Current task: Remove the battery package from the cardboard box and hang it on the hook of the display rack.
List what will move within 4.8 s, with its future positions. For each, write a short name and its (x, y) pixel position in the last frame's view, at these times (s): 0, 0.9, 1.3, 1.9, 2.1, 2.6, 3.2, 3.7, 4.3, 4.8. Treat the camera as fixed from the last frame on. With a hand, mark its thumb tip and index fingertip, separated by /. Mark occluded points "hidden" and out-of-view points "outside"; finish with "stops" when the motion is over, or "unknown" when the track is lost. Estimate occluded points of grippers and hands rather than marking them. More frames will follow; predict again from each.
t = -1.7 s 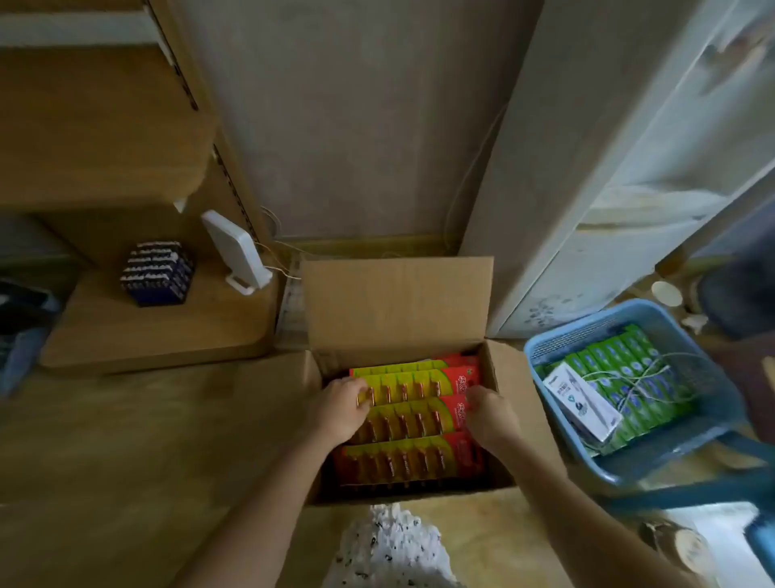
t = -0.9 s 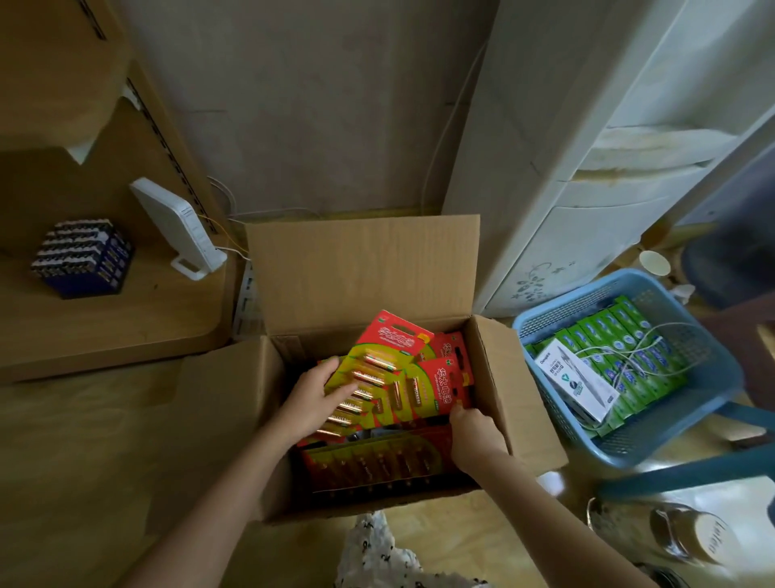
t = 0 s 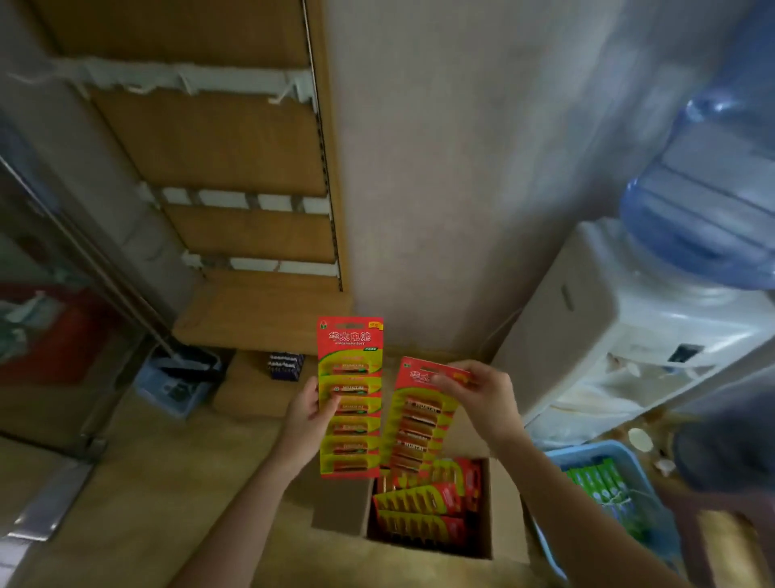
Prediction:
red and yellow battery pack: (350, 398) (109, 321) (184, 307) (217, 308) (223, 303) (242, 270) (256, 251) (259, 239) stops
red and yellow battery pack: (420, 416) (233, 320) (266, 321) (289, 316) (296, 313) (308, 270) (315, 254) (308, 250) stops
left hand: (343, 394)/(347, 379) (129, 320)/(142, 307) (192, 311)/(198, 304) (218, 312)/(223, 309) (223, 308)/(228, 305) (239, 269)/(244, 269) (256, 253)/(255, 255) (256, 327)/(261, 328) (368, 457)/(370, 463) (411, 493)/(412, 496)
right hand: (430, 379)/(437, 376) (219, 246)/(234, 251) (261, 266)/(263, 267) (283, 270)/(283, 269) (287, 266)/(289, 265) (302, 232)/(307, 235) (301, 217)/(308, 216) (319, 328)/(323, 323) (444, 481)/(438, 474) (465, 509)/(462, 504)

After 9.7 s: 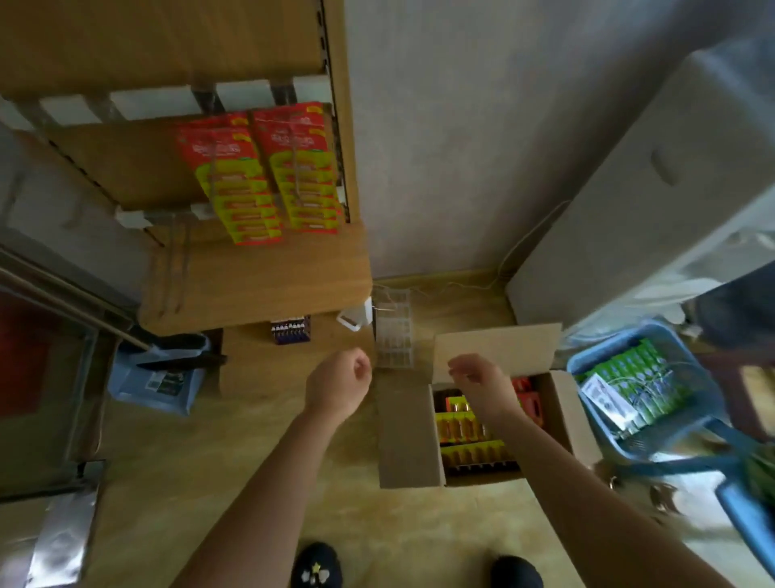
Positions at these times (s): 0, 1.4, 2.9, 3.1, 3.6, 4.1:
red and yellow battery pack: (466, 427) (477, 427) (256, 304) (225, 289) (233, 286) (232, 257)
red and yellow battery pack: (476, 455) (492, 451) (349, 288) (325, 272) (328, 275) (334, 268)
left hand: (367, 361)/(370, 362) (491, 426)/(485, 411) (233, 302)/(239, 297) (202, 285)/(206, 280) (210, 279)/(218, 274) (212, 249)/(218, 245)
right hand: (458, 371)/(448, 362) (519, 446)/(520, 441) (342, 220)/(347, 223) (310, 206)/(314, 210) (309, 206)/(306, 208) (305, 194)/(305, 197)

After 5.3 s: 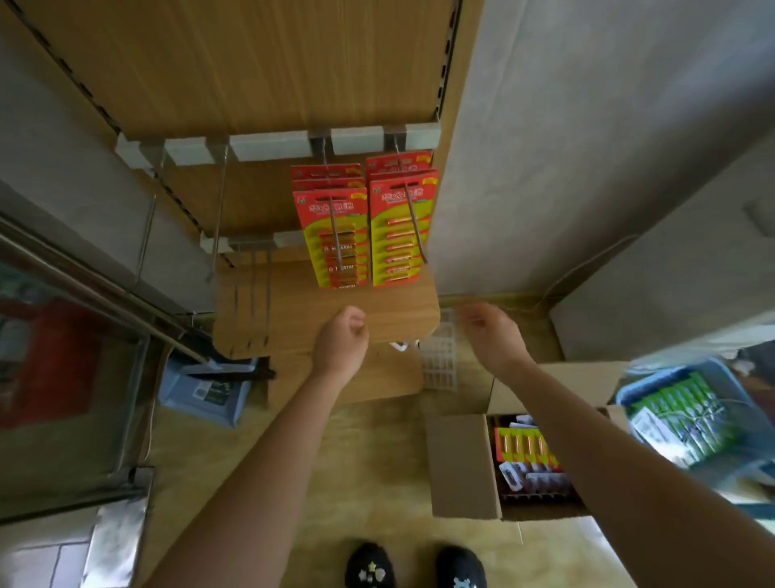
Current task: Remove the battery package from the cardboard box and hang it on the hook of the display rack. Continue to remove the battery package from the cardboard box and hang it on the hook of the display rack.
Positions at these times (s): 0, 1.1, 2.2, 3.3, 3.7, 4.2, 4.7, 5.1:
red and yellow battery pack: (528, 446) (528, 446) (609, 446) (652, 411) (595, 404) (435, 333) (430, 304) (407, 240)
red and white battery pack: (521, 475) (521, 475) (527, 468) (552, 414) (479, 433) (343, 373) (322, 354) (277, 356)
left hand: (362, 322)/(364, 313) (560, 466)/(561, 469) (540, 442)/(535, 442) (551, 403)/(554, 395) (489, 420)/(473, 404) (334, 359)/(335, 347) (313, 339)/(316, 326) (264, 340)/(268, 327)
right hand: (468, 320)/(459, 309) (620, 487)/(607, 483) (632, 440)/(629, 437) (685, 389)/(673, 386) (631, 365)/(625, 368) (447, 290)/(438, 289) (439, 265)/(431, 265) (429, 236)/(432, 233)

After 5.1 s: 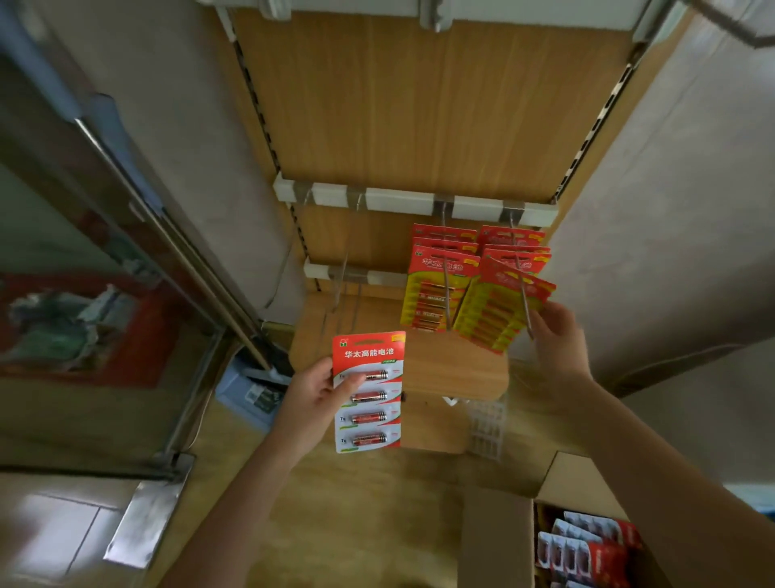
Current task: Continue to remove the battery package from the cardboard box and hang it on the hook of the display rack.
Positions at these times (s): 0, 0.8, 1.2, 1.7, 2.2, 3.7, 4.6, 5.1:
red and white battery pack: (368, 392) (328, 364) (340, 319) (350, 247) (355, 261) stops
red and white battery pack: (576, 558) (576, 558) (576, 558) (576, 558) (576, 558) (574, 559) (649, 571) (506, 547)
red and white battery pack: (579, 533) (579, 533) (579, 533) (579, 533) (579, 533) (598, 544) outside (587, 529)
left hand: (364, 375)/(369, 363) (322, 349)/(330, 336) (333, 305)/(330, 299) (344, 245)/(338, 245) (397, 403)/(398, 379) (586, 556)/(580, 538) (632, 564)/(642, 567) (486, 549)/(500, 557)
right hand: (528, 308)/(527, 304) (365, 342)/(355, 338) (373, 297)/(366, 298) (384, 354)/(380, 337) (494, 470)/(484, 452) (602, 565)/(602, 551) (734, 566)/(724, 555) (604, 503)/(591, 490)

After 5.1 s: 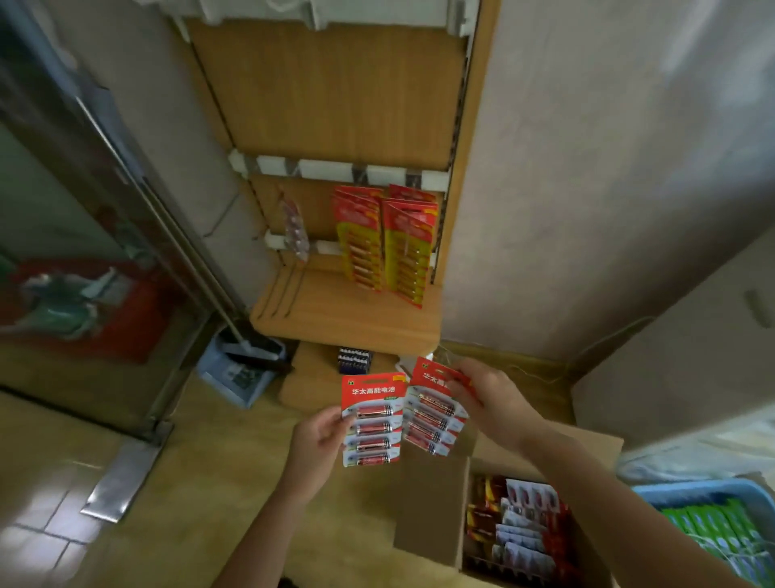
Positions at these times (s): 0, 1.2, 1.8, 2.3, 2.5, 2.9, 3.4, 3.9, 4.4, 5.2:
red and white battery pack: (373, 419) (185, 266) (212, 256) (247, 212) (256, 203) (254, 194) (254, 194) hidden hidden hidden
red and white battery pack: (437, 406) (254, 276) (272, 262) (293, 219) (298, 212) (292, 211) (292, 211) hidden hidden hidden
left hand: (356, 420)/(365, 424) (182, 270)/(189, 267) (200, 253)/(212, 253) (233, 205)/(239, 216) (243, 198)/(246, 210) (243, 242)/(248, 238) (329, 396)/(334, 394) (487, 508)/(485, 509) (514, 515)/(516, 516) (530, 537)/(529, 530)
right hand: (442, 377)/(440, 374) (260, 247)/(268, 249) (278, 231)/(286, 235) (297, 196)/(303, 201) (301, 190)/(310, 191) (304, 227)/(311, 217) (383, 408)/(376, 398) (604, 550)/(588, 542) (579, 557)/(564, 551) (551, 550)/(550, 548)

